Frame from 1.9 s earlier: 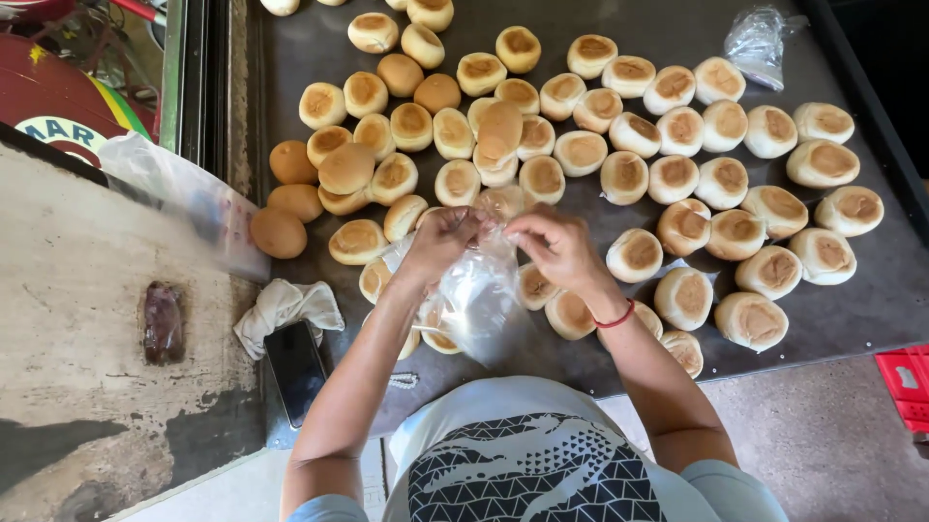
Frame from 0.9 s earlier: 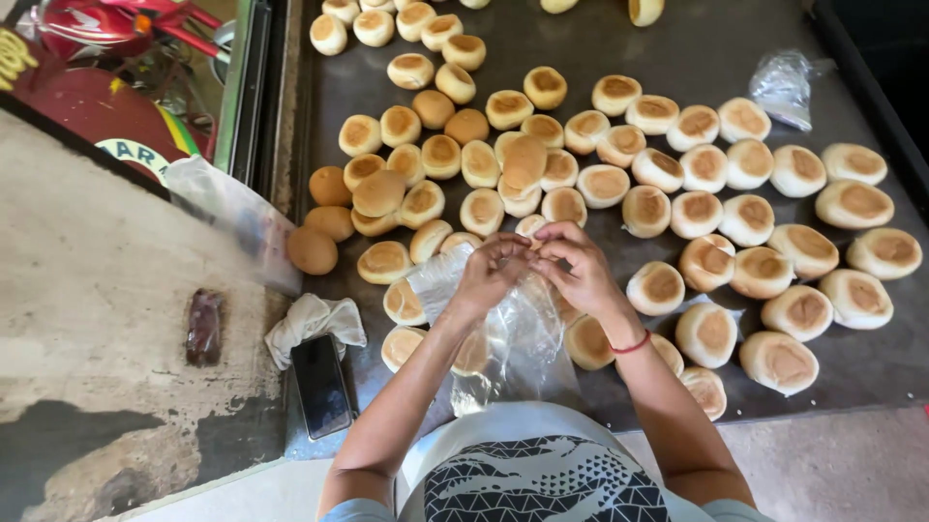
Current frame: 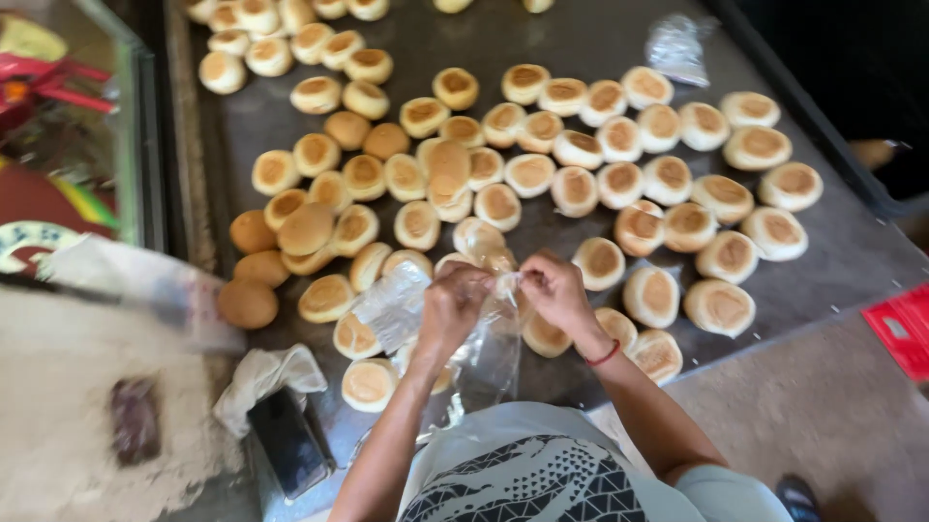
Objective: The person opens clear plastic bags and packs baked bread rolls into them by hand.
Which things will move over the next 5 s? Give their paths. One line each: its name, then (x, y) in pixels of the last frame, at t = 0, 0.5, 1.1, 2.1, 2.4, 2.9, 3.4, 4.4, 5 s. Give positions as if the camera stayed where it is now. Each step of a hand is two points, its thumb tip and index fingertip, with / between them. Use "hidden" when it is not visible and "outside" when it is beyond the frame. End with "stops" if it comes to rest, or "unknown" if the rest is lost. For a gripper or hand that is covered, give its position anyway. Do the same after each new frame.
bunch of clear plastic bags: (483, 348) (493, 300) (486, 343) (470, 357) (479, 348) (447, 362) (426, 368) (437, 351) (435, 328)
golden bread roll: (598, 262) (598, 262) (598, 262) (590, 252) (501, 241) (487, 243) (479, 251) (454, 271) (452, 286)
left hand: (487, 282)/(486, 274) (494, 255)/(487, 247) (470, 280)/(471, 281) (431, 314)/(454, 294) (473, 277)/(461, 243) (459, 301)/(442, 254) (422, 303)/(426, 263) (436, 278)/(444, 248) (416, 258)/(412, 247)
right hand: (525, 273)/(526, 274) (566, 241)/(571, 205) (504, 249)/(518, 239) (572, 265)/(594, 228) (531, 244)/(523, 220) (493, 258)/(501, 218) (480, 273)/(492, 215) (487, 274)/(486, 266) (471, 248)/(472, 246)

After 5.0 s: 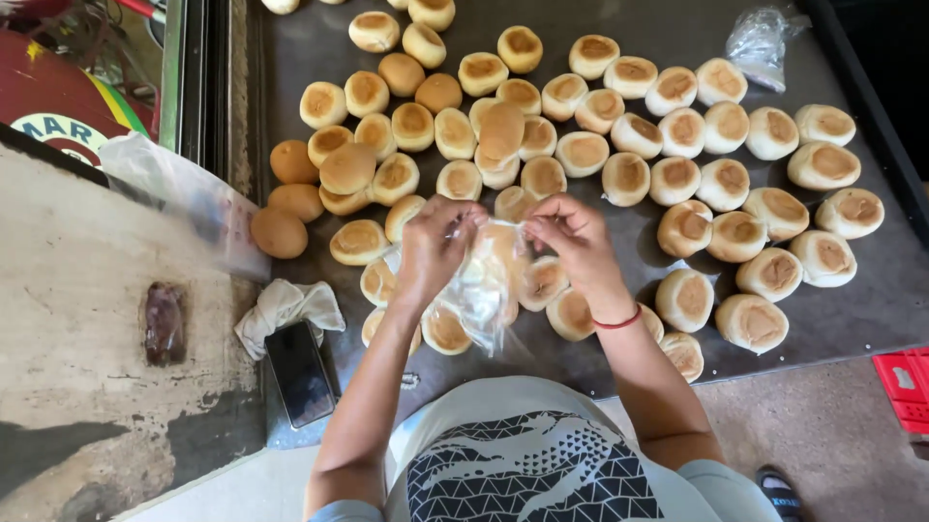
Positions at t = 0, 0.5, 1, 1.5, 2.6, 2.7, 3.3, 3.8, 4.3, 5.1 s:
bunch of clear plastic bags: (479, 297) (488, 345) (513, 305) (512, 290) (497, 293) (499, 304) (486, 275) (497, 288) (513, 285) (510, 294)
golden bread roll: (501, 261) (536, 295) (520, 241) (619, 208) hidden hidden hidden hidden hidden hidden
left hand: (475, 224)/(473, 214) (525, 270)/(520, 255) (517, 229)/(524, 225) (517, 230)/(513, 221) (501, 241)/(489, 208) (502, 237)/(498, 220) (455, 223)/(456, 212) (508, 248)/(499, 243) (511, 234)/(511, 239) (492, 245)/(491, 243)
right hand: (530, 227)/(531, 225) (530, 245)/(524, 239) (530, 234)/(531, 223) (688, 193)/(683, 194) (510, 250)/(504, 255) (505, 255)/(496, 254) (529, 237)/(539, 189) (522, 242)/(517, 244) (542, 222)/(546, 228) (522, 217)/(540, 201)

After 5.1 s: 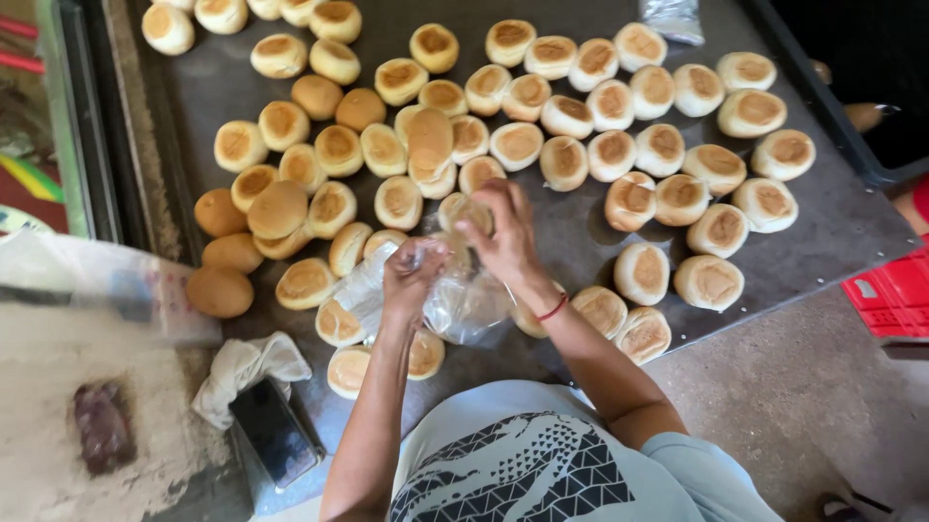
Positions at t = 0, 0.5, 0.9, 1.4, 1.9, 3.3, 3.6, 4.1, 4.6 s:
bunch of clear plastic bags: (467, 297) (483, 292) (477, 270) (458, 289) (478, 295) (416, 302) (428, 324) (442, 284) (450, 287)
golden bread roll: (563, 162) (563, 162) (590, 152) (488, 206) (493, 220) (436, 235) (460, 264) (451, 227) (450, 244)
left hand: (440, 250)/(439, 247) (444, 246)/(448, 249) (427, 230)/(421, 220) (448, 245)/(438, 218) (474, 244)/(465, 191) (428, 219)/(417, 219) (454, 244)/(461, 247) (447, 226)/(447, 215) (445, 228)/(445, 219)
right hand: (463, 220)/(479, 201) (483, 219)/(488, 215) (579, 186)/(575, 145) (527, 197)/(512, 181) (481, 242)/(476, 194) (464, 233)/(467, 230) (464, 234)/(456, 231) (469, 221)/(465, 215) (471, 233)/(468, 229)

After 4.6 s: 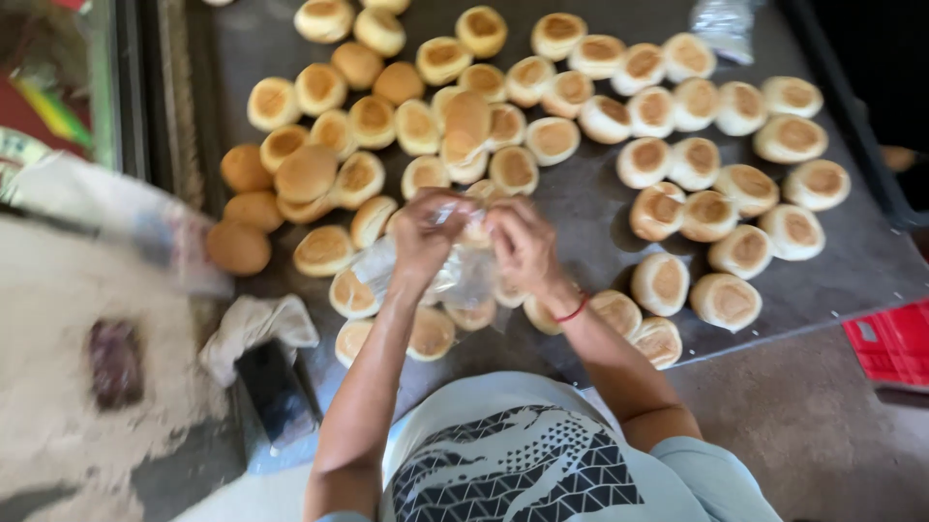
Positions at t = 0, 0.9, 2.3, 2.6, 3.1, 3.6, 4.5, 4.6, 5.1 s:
bunch of clear plastic bags: (464, 273) (474, 259) (460, 283) (490, 317) (444, 270) (432, 270) (446, 285) (431, 281) (457, 298)
golden bread roll: (521, 279) (521, 279) (521, 279) (515, 271) (506, 257) (530, 195) (481, 206) (475, 216) (444, 215)
golden bread roll: (544, 312) (544, 312) (544, 312) (544, 312) (544, 312) (514, 253) hidden hidden hidden
left hand: (467, 212)/(468, 204) (462, 213)/(449, 187) (451, 233)/(452, 236) (475, 253)/(477, 259) (431, 227)/(420, 210) (422, 235)/(418, 211) (457, 232)/(457, 180) (447, 233)/(444, 178) (476, 255)/(486, 204)
right hand: (493, 221)/(492, 217) (507, 207)/(505, 210) (505, 207)/(512, 208) (482, 258)/(488, 253) (503, 290)/(492, 245) (536, 195)/(549, 164) (488, 223)/(518, 163) (473, 229)/(499, 185) (472, 237)/(473, 215)

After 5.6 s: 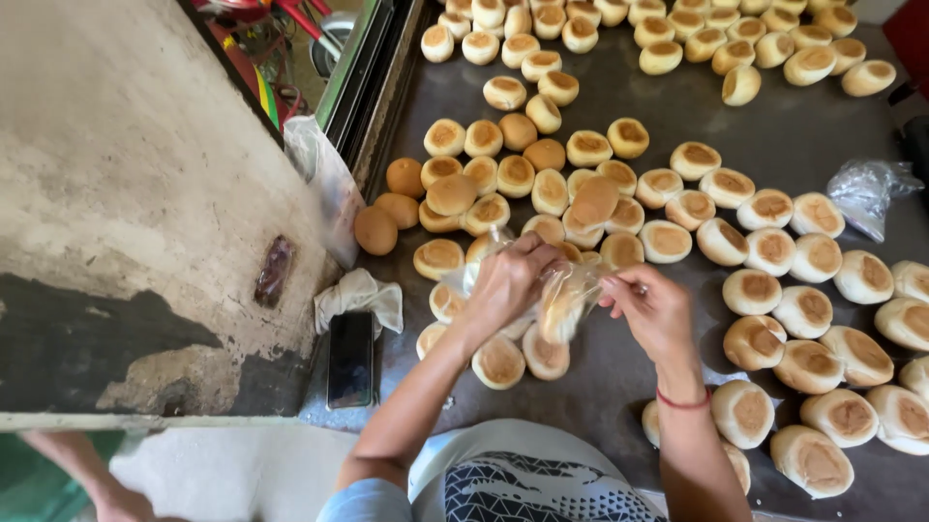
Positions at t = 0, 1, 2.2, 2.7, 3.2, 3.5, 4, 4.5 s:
bunch of clear plastic bags: (501, 290) (514, 278) (579, 313) (538, 328) (538, 335) (546, 325) (555, 337) (560, 343)
golden bread roll: (562, 304) (561, 322) outside hidden hidden hidden hidden hidden
left hand: (560, 270)/(562, 261) (558, 295)/(570, 283) (584, 284)/(586, 260) (557, 278)/(556, 262) (542, 288)/(551, 285) (556, 283)/(549, 289) (563, 285)/(558, 280) (577, 305)/(575, 289)
right hand: (607, 281)/(604, 283) (577, 286)/(576, 284) (621, 300)/(623, 268) (556, 304)/(553, 300) (607, 296)/(602, 304) (594, 291)/(615, 283) (571, 286)/(597, 267) (591, 305)/(591, 306)

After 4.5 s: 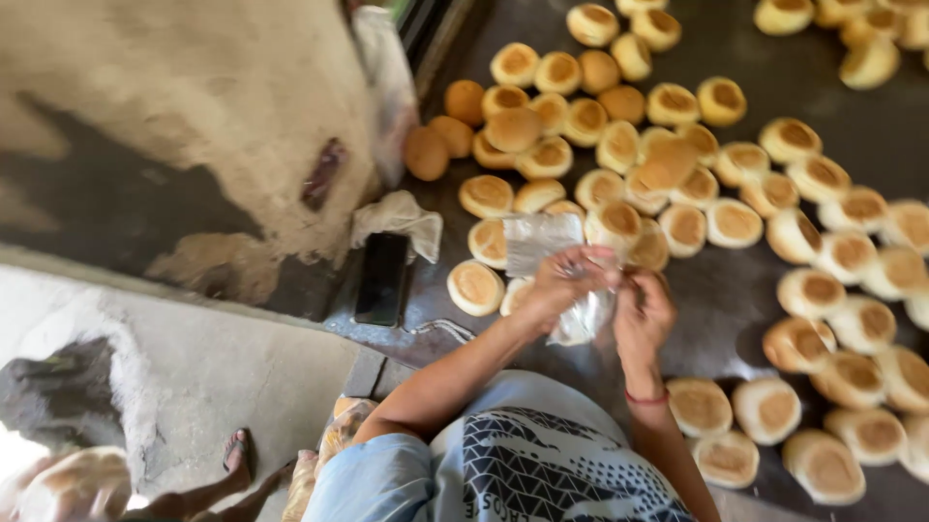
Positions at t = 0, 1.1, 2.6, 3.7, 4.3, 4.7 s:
bunch of clear plastic bags: (584, 312) (541, 261) (548, 271) (559, 269) (551, 213) (583, 300)
golden bread roll: (613, 226) (596, 225) (640, 222) (592, 221) (610, 278) (622, 254)
left hand: (610, 277)/(611, 259) (510, 253)/(535, 236) (642, 278)/(665, 231) (608, 207)/(603, 216) (621, 241)/(637, 230) (628, 227)/(632, 224)
right hand: (624, 279)/(624, 279) (583, 246)/(589, 204) (635, 260)/(643, 236) (606, 245)/(610, 242) (646, 230)/(648, 230) (636, 242)/(644, 231)

